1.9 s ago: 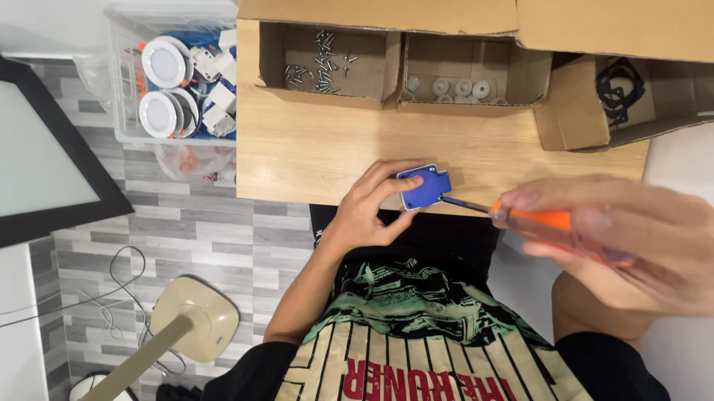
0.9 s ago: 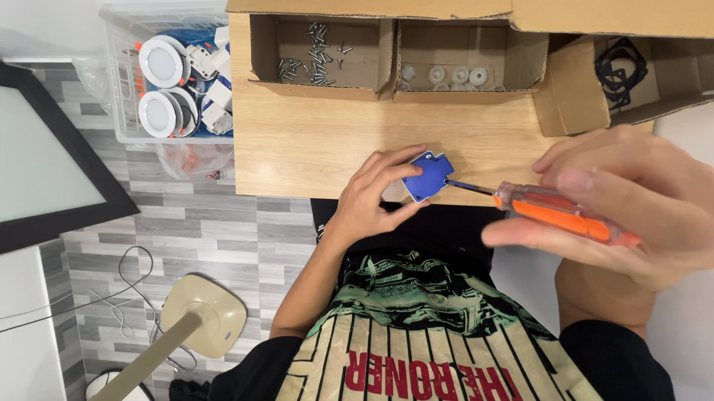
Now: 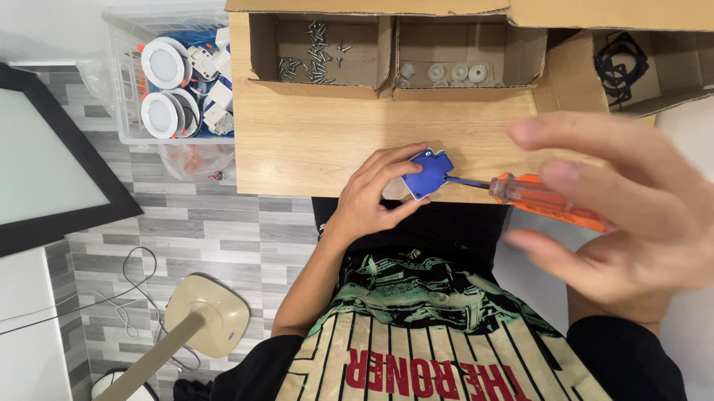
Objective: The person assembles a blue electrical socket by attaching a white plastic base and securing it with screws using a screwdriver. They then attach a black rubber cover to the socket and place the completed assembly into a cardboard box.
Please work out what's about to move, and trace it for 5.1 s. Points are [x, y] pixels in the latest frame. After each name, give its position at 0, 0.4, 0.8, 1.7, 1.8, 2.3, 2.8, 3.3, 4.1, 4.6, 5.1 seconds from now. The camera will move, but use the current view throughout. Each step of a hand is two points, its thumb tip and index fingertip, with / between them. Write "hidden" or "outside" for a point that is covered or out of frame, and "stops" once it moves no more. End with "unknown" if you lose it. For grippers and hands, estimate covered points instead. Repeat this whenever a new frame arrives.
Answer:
orange-handled screwdriver: [524, 194] [525, 202] [532, 190] [529, 207] [524, 202] [515, 203] [508, 200] [512, 201] [503, 198] [513, 180] [595, 173]
small metal screw: [446, 178] [448, 177] [453, 175] [462, 175] [462, 175] [461, 173] [457, 175] [456, 175] [442, 178] [438, 170] [449, 167]
left hand: [430, 199]/[420, 170] [431, 199]/[421, 169] [431, 198]/[421, 166] [434, 198]/[424, 168] [434, 199]/[423, 166] [435, 198]/[424, 167] [433, 199]/[423, 168] [433, 200]/[423, 167] [432, 202]/[422, 168] [445, 185]/[423, 166] [440, 187]/[422, 166]
right hand: [507, 230]/[549, 171] [508, 229]/[547, 181] [553, 214]/[571, 177] [525, 219]/[538, 193] [507, 222]/[535, 185] [534, 226]/[522, 201] [471, 211]/[508, 182] [520, 214]/[515, 193] [506, 224]/[517, 183] [509, 182]/[587, 147] [673, 203]/[629, 178]

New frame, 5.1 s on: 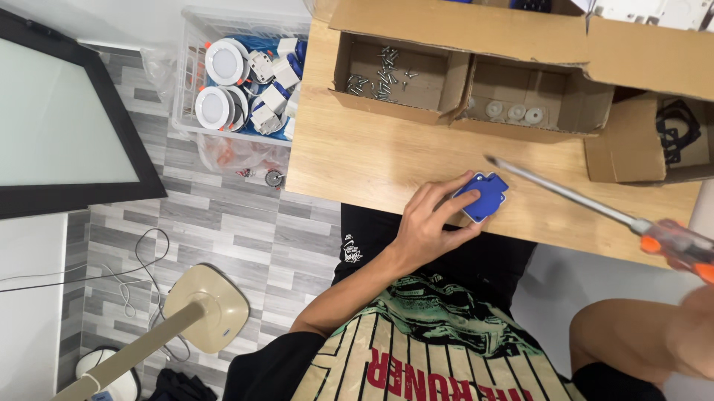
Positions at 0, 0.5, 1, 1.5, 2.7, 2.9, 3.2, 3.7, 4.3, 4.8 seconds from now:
orange-handled screwdriver: [638, 226] [492, 112] [475, 106] [555, 164] [551, 224] [548, 224] [550, 228] [555, 238] [598, 256] [628, 257]
small metal screw: [412, 75] [412, 75] [410, 72] [425, 91] [417, 195] [417, 196] [417, 198] [417, 205] [442, 243] [481, 224]
left hand: [487, 214]/[476, 192] [489, 215]/[478, 194] [485, 215]/[484, 195] [480, 236]/[460, 189] [420, 196]/[419, 188] [422, 198]/[420, 190] [419, 197]/[418, 193] [419, 201]/[422, 201] [445, 245]/[445, 247] [481, 229]/[497, 194]
right hand: outside/[672, 236] [504, 131]/[540, 126] [477, 118]/[516, 114] [597, 189]/[662, 206] [608, 240]/[644, 236] [606, 240]/[642, 236] [608, 245]/[646, 241] [613, 261]/[662, 255] [676, 276]/[693, 242] outside/[685, 250]

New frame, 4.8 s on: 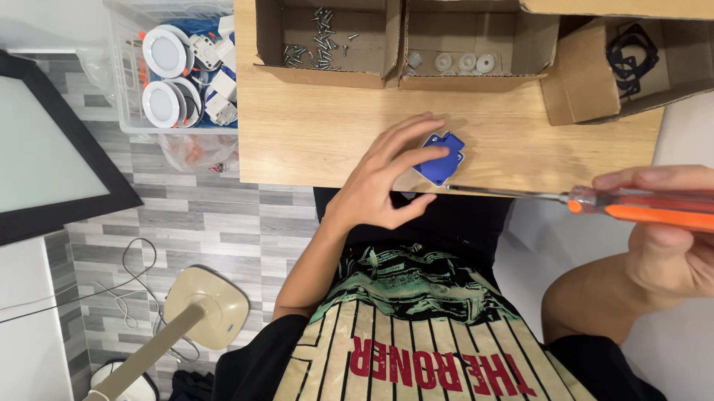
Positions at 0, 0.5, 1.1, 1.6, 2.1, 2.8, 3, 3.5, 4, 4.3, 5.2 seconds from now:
orange-handled screwdriver: [586, 200] [564, 202] [559, 202] [558, 213] [554, 218] [544, 218] [543, 211] [537, 218] [530, 219] [532, 219] [527, 223]
right hand: [670, 238]/[642, 184] [594, 227]/[589, 174] [545, 240]/[665, 201] [543, 247]/[563, 191] [577, 254]/[553, 202] [536, 250]/[563, 212] [527, 245]/[568, 212] [557, 265]/[545, 210] [601, 243]/[537, 212] [583, 243]/[516, 200] [574, 242]/[525, 211]

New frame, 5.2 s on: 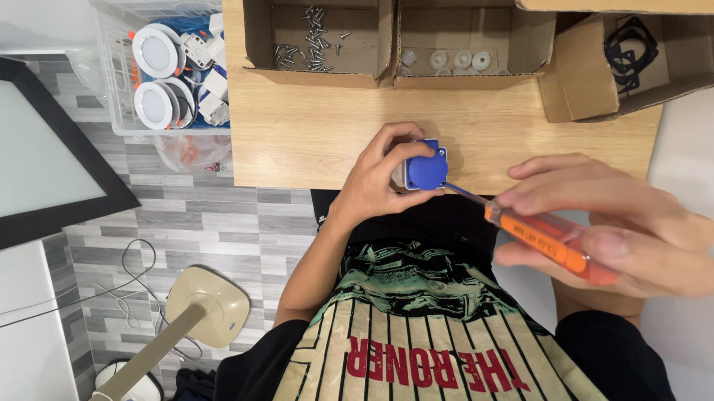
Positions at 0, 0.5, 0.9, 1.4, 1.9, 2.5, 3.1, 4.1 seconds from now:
right hand: [570, 244]/[520, 212] [546, 258]/[514, 212] [565, 245]/[488, 203] [508, 246]/[540, 220] [513, 258]/[534, 218] [537, 256]/[520, 205] [534, 266]/[536, 238] [544, 272]/[531, 238]

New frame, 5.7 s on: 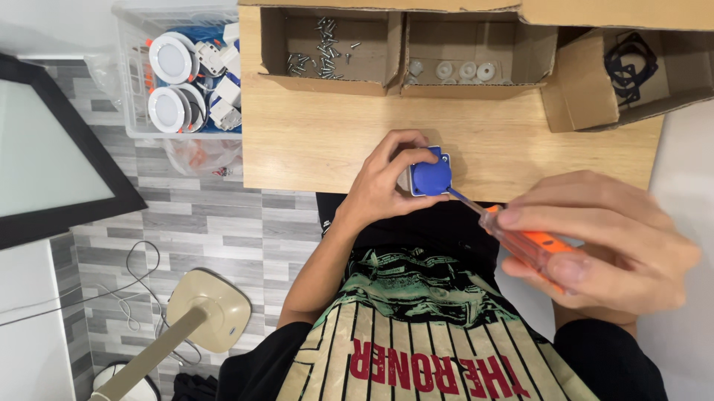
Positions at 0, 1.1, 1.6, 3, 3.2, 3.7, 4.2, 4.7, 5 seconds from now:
orange-handled screwdriver: [513, 234] [457, 68] [419, 66] [503, 121] [502, 144] [500, 167] [504, 181] [506, 183] [503, 195]
small metal screw: [355, 45] [355, 45] [351, 43] [345, 92] [349, 133] [350, 168] [363, 188] [370, 193] [374, 193]
left hand: [448, 201]/[434, 158] [448, 197]/[432, 157] [448, 197]/[433, 157] [387, 168]/[364, 126] [357, 155]/[330, 121] [359, 172]/[354, 166] [364, 191]/[360, 187] [374, 199]/[366, 196] [379, 198]/[371, 197]
right hand: [498, 257]/[546, 257] [474, 93]/[510, 74] [431, 81]/[467, 76] [560, 141]/[635, 127] [568, 160]/[635, 139] [562, 174]/[625, 153] [558, 183]/[623, 162] [557, 189]/[617, 164] [548, 208]/[598, 192]

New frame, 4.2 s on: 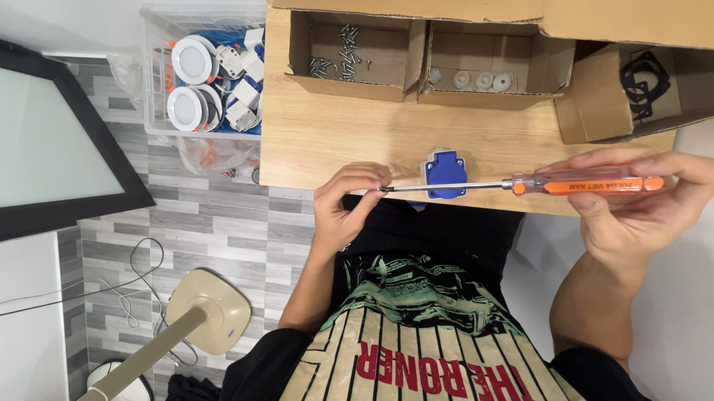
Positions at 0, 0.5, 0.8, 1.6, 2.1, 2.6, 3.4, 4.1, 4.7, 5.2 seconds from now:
orange-handled screwdriver: [522, 185] [524, 187] [522, 198] [431, 209] [364, 212] [369, 215] [434, 217] [442, 227] [449, 234] [447, 242]
small metal screw: [379, 189] [385, 194] [389, 194] hidden hidden [431, 192] hidden hidden [445, 183] [444, 184]
left hand: [383, 191]/[380, 186] [393, 199]/[385, 196] [397, 198]/[389, 197] [439, 228]/[433, 190] [398, 229]/[373, 214] [411, 248]/[326, 217] [434, 223]/[447, 189] [451, 255]/[473, 228] [465, 258]/[479, 271] [464, 275]/[472, 255]
right hand: [577, 188]/[641, 170] [575, 194]/[636, 172] [566, 212]/[617, 197] [425, 224]/[428, 187] [444, 204]/[461, 140] [435, 196]/[445, 149] stops

